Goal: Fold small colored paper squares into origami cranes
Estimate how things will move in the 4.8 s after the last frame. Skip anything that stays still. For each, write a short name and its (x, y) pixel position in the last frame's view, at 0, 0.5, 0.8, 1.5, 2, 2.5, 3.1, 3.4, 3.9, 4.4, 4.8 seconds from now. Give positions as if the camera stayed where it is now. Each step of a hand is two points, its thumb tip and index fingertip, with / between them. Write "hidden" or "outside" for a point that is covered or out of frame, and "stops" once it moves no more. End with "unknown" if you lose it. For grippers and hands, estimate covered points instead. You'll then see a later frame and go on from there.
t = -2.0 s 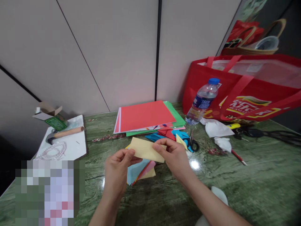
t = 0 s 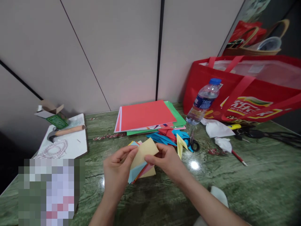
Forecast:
left hand: (138, 151)/(137, 149) (135, 149)/(134, 147) (134, 148)/(133, 146) (134, 147)/(132, 146) (140, 152)/(138, 150) (139, 152)/(138, 150) (140, 154)/(141, 149) (140, 153)/(141, 149) (138, 153)/(140, 148) (134, 150)/(134, 145) (133, 149)/(134, 145)
right hand: (143, 158)/(144, 153) (146, 153)/(149, 154) (147, 150)/(151, 151) (152, 144)/(150, 144) (151, 146)/(151, 149) (151, 146)/(152, 150) (152, 147)/(151, 150) (151, 146)/(151, 149) (142, 162)/(143, 160) (147, 149)/(151, 155) (147, 148)/(146, 151)

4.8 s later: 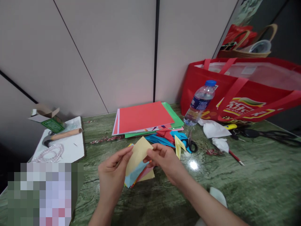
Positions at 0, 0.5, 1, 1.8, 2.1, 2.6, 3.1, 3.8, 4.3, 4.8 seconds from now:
pale yellow paper square: (139, 154) (141, 152) (145, 154) (141, 153) (142, 155) (142, 157) (141, 158) (140, 163) (147, 154) (144, 155)
left hand: (132, 153)/(132, 148) (131, 155)/(134, 150) (132, 160)/(139, 153) (131, 155)/(133, 150) (133, 156)/(137, 151) (134, 156)/(139, 154) (131, 156)/(137, 153) (135, 157)/(138, 155) (147, 161)/(145, 155) (147, 160)/(148, 160)
right hand: (146, 152)/(145, 155) (139, 169)/(139, 164) (137, 167)/(138, 169) (133, 173)/(137, 172) (135, 168)/(136, 168) (140, 167)/(141, 157) (144, 160)/(145, 155) (156, 145)/(155, 140) (154, 144)/(155, 143) (156, 150)/(145, 142)

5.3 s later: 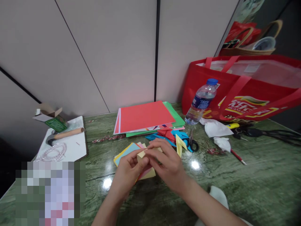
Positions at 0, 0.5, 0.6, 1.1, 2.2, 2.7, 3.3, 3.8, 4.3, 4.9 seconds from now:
pale yellow paper square: (148, 153) (150, 153) (148, 152) (142, 142) (149, 149) (149, 147) (149, 147) (149, 148) (148, 148) (147, 150)
left hand: (152, 159)/(151, 151) (143, 151)/(152, 154) (142, 151)/(150, 152) (135, 146)/(137, 140) (146, 153)/(146, 146) (145, 153)/(146, 147) (145, 154)/(145, 150) (144, 153)/(144, 150) (144, 153)/(144, 151) (147, 158)/(149, 154)
right hand: (152, 154)/(144, 153) (151, 157)/(146, 161) (150, 159)/(146, 164) (146, 159)/(145, 163) (148, 153)/(151, 150) (150, 152)/(152, 152) (150, 153)/(152, 151) (150, 153)/(152, 152) (149, 154)/(152, 152) (149, 156)/(152, 154)

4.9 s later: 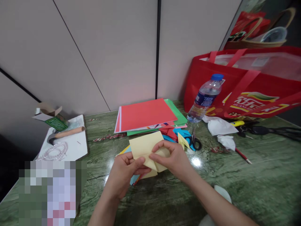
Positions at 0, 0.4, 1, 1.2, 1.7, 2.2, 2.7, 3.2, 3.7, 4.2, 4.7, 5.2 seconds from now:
pale yellow paper square: (148, 149) (146, 153) (145, 153) (146, 150) (143, 139) (144, 141) (139, 139) (150, 157) (151, 163) (147, 160) (143, 171) (144, 173)
left hand: (148, 158)/(150, 154) (151, 166)/(153, 161) (151, 165)/(154, 164) (150, 160)/(152, 155) (146, 152)/(148, 149) unknown
right hand: (150, 156)/(154, 154) (149, 160)/(152, 157) (150, 160)/(153, 156) (150, 154)/(153, 154) (147, 155)/(164, 127) (149, 154)/(156, 139) (150, 149)/(152, 136) (169, 134)/(165, 131) (153, 149)/(155, 149) (150, 148)/(145, 147) (153, 151)/(143, 146) (151, 154)/(148, 149)

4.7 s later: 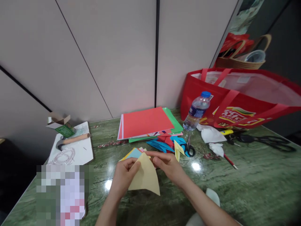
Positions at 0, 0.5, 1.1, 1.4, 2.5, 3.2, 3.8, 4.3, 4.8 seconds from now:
pale yellow paper square: (145, 175) (146, 176) (145, 172) (145, 174) (147, 177) (147, 176) (148, 178) (149, 179) (150, 179)
left hand: (142, 161)/(144, 165) (143, 164)/(143, 156) (141, 161)/(141, 151) (140, 161)/(141, 152) (144, 165)/(147, 156) (146, 165)/(146, 155) (149, 167)/(148, 171) (151, 168)/(149, 169) (151, 168)/(149, 170)
right hand: (154, 158)/(145, 154) (152, 161)/(149, 156) (151, 160)/(147, 153) (153, 161)/(145, 154) (149, 162)/(149, 161) (149, 163)/(151, 159) (149, 166)/(150, 163) (149, 170)/(152, 163) (148, 170)/(152, 163)

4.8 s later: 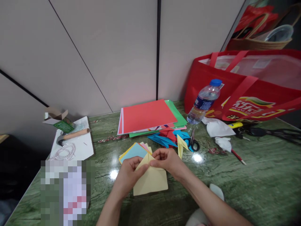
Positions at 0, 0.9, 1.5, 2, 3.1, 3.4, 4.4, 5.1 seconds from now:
pale yellow paper square: (150, 176) (151, 176) (151, 178) (150, 178) (148, 186) (150, 184) stops
left hand: (152, 165)/(150, 166) (152, 164)/(151, 171) (151, 164)/(152, 172) (153, 168)/(151, 174) (153, 174)/(151, 179) (153, 173)/(151, 180) (148, 162)/(146, 170) (147, 160)/(146, 170)
right hand: (149, 168)/(153, 159) (149, 166)/(152, 159) (148, 168)/(152, 159) (147, 168)/(150, 161) (144, 159)/(149, 164) (142, 161)/(148, 165) (144, 161)/(146, 163) (149, 162)/(150, 165)

